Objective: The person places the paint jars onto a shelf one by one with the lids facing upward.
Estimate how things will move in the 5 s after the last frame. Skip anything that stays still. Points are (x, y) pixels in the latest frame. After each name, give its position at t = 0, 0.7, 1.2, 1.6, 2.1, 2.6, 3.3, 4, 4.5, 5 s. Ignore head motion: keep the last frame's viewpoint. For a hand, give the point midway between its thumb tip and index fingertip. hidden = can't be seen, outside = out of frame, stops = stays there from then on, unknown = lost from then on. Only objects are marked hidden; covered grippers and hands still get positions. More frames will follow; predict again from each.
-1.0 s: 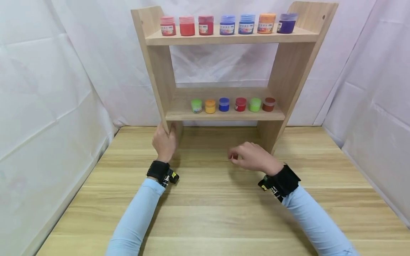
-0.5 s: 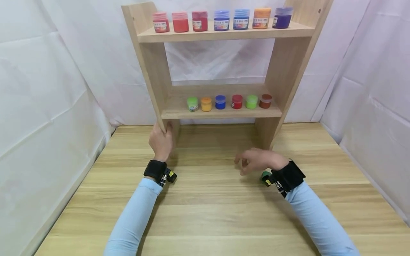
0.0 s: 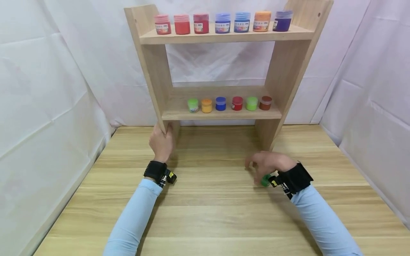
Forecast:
small dark green paint jar: (265, 181) (263, 179) (257, 172) (249, 168) (243, 165) (241, 164) (241, 163) (237, 159) (217, 141) hidden
right hand: (252, 177) (264, 181) (260, 176) (248, 171) (242, 168) (240, 164) (241, 165) (236, 160) (216, 143) unknown

